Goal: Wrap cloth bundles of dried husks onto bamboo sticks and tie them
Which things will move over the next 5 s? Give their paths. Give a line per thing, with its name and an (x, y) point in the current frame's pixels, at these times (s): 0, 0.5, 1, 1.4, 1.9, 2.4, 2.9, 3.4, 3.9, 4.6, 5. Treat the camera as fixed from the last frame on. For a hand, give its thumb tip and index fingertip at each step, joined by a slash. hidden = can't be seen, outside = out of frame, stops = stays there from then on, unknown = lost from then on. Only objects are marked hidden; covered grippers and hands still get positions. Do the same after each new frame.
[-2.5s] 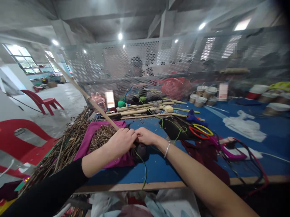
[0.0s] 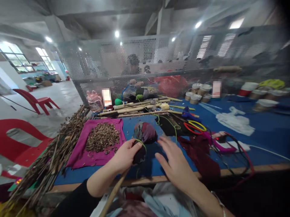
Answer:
dark cloth bundle on bamboo stick: (143, 137) (140, 137) (138, 138) (135, 138) (136, 140) (134, 139) (148, 153) (149, 156) (150, 159) (129, 132) (132, 137)
green string: (142, 143) (140, 146) (137, 148) (136, 148) (139, 140) (143, 147) (139, 151) (136, 151) (145, 161) (135, 144) (138, 153)
left hand: (145, 142)/(142, 147) (140, 143)/(139, 148) (138, 139)/(136, 150) (136, 142)/(135, 149) (140, 146)/(135, 153) (132, 143)/(133, 150) (143, 156)/(140, 165) unknown
right hand: (156, 152)/(154, 148) (146, 142)/(142, 141) (139, 146)/(135, 148) (134, 157)/(138, 153) (141, 135)/(142, 142) (144, 147)/(145, 153) (135, 141)/(140, 143) (141, 145)/(149, 154) (132, 150)/(139, 149) (138, 138)/(143, 145) (132, 146)/(137, 150)

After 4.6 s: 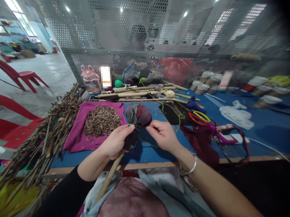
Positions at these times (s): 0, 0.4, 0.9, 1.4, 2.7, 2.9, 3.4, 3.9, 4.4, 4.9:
dark cloth bundle on bamboo stick: (137, 120) (141, 126) (132, 119) (135, 119) (142, 129) (148, 133) (144, 132) (137, 125) stops
green string: (143, 133) (145, 142) (140, 146) (141, 127) (152, 137) (148, 146) (145, 141) (137, 132) stops
left hand: (138, 126)/(136, 135) (138, 128)/(138, 142) (130, 120)/(130, 133) (135, 125)/(134, 132) (137, 129)/(137, 140) (144, 135)/(142, 146) (139, 133)/(141, 146) (134, 129)/(135, 138) stops
right hand: (147, 127)/(152, 135) (139, 134)/(144, 139) (145, 131)/(139, 128) (147, 128)/(145, 132) (163, 137)/(174, 143) (158, 131)/(168, 137) (155, 125)/(165, 130) (143, 133)/(139, 133) (141, 126)/(141, 129) (143, 129)/(143, 133)

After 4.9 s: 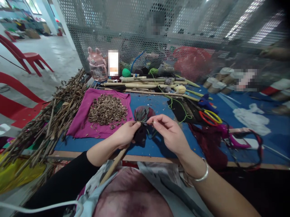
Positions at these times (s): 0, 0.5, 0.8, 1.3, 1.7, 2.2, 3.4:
dark cloth bundle on bamboo stick: (143, 117) (157, 126) (170, 145) (142, 116) (143, 118) (141, 119) (140, 119)
green string: (145, 123) (154, 118) (160, 134) (159, 130) (158, 133) (143, 130) (143, 133)
maroon cloth piece: (209, 145) (209, 145) (209, 145) (214, 143) (207, 119) (152, 113) (154, 116)
left hand: (141, 123)/(139, 129) (154, 131)/(151, 138) (167, 147)/(160, 153) (141, 122)/(137, 128) (142, 120)/(137, 128) (142, 122)/(140, 129) (141, 121)/(139, 132)
right hand: (153, 122)/(152, 127) (155, 102)/(156, 105) (150, 113)/(151, 116) (218, 146)/(220, 150) (204, 112)/(204, 116) (148, 114)/(149, 116) (144, 128)/(140, 130)

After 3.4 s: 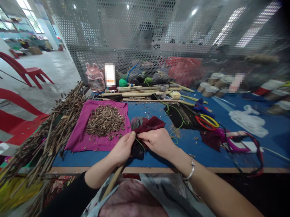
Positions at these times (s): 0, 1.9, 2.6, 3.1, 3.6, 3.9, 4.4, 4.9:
dark cloth bundle on bamboo stick: (137, 128) (142, 132) (142, 128) (142, 127) (141, 124) (140, 124) (141, 124) (143, 120)
green string: (141, 143) (156, 141) (140, 140) (144, 136) (142, 132) (141, 131) stops
maroon cloth piece: (150, 125) (181, 110) stops
left hand: (137, 131)/(137, 142) (142, 136)/(137, 143) (140, 136)/(136, 139) (140, 135)/(140, 140) (142, 130)/(143, 134) (142, 129)/(143, 133) (142, 131)/(142, 136) (144, 124)/(145, 132)
right hand: (142, 138)/(138, 139) (175, 108)/(180, 105) (148, 137)/(154, 145) (151, 133)/(162, 141) (149, 128)/(151, 124) (147, 126)/(147, 128) (145, 131)/(145, 135) (144, 127)/(143, 131)

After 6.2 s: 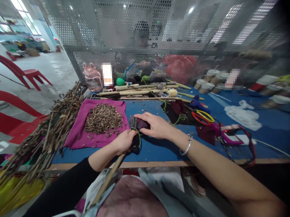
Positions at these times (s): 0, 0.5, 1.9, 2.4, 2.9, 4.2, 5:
dark cloth bundle on bamboo stick: (138, 127) (137, 125) (142, 127) (153, 151) (136, 130) (100, 103) (147, 116)
green string: (138, 134) (138, 134) hidden (147, 154) hidden (172, 135) (142, 121)
left hand: (136, 131)/(136, 138) (137, 131)/(136, 138) (139, 135)/(139, 143) (149, 157)/(146, 165) (135, 138)/(135, 145) (111, 111)/(110, 115) (147, 124)/(146, 126)

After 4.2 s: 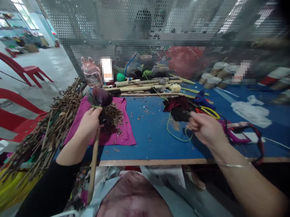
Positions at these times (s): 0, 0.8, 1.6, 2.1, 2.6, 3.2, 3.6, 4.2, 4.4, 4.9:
dark cloth bundle on bamboo stick: (99, 101) (148, 113) (153, 111) (156, 109) (155, 105) (154, 106) (153, 105) (144, 117) (142, 120) (152, 125)
green string: (174, 134) (143, 118) (152, 111) (156, 107) (154, 100) (151, 106) (148, 106) (146, 117) (143, 115) hidden
left hand: (110, 109)/(110, 113) (148, 122)/(147, 124) (81, 113)/(93, 106) (159, 112)/(153, 101) (146, 90)/(144, 96) (157, 117)/(151, 106) (155, 113)/(149, 108) (139, 121)/(132, 110) (144, 132)/(134, 114) (149, 123)/(146, 117)
right hand: (186, 113)/(194, 126) (162, 115)/(166, 105) unknown

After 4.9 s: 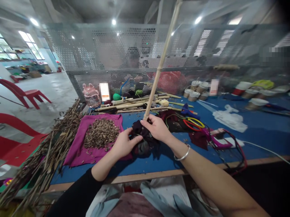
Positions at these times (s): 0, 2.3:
dark cloth bundle on bamboo stick: (144, 137) (143, 108)
right hand: (141, 121)/(142, 122) (144, 102)/(143, 104)

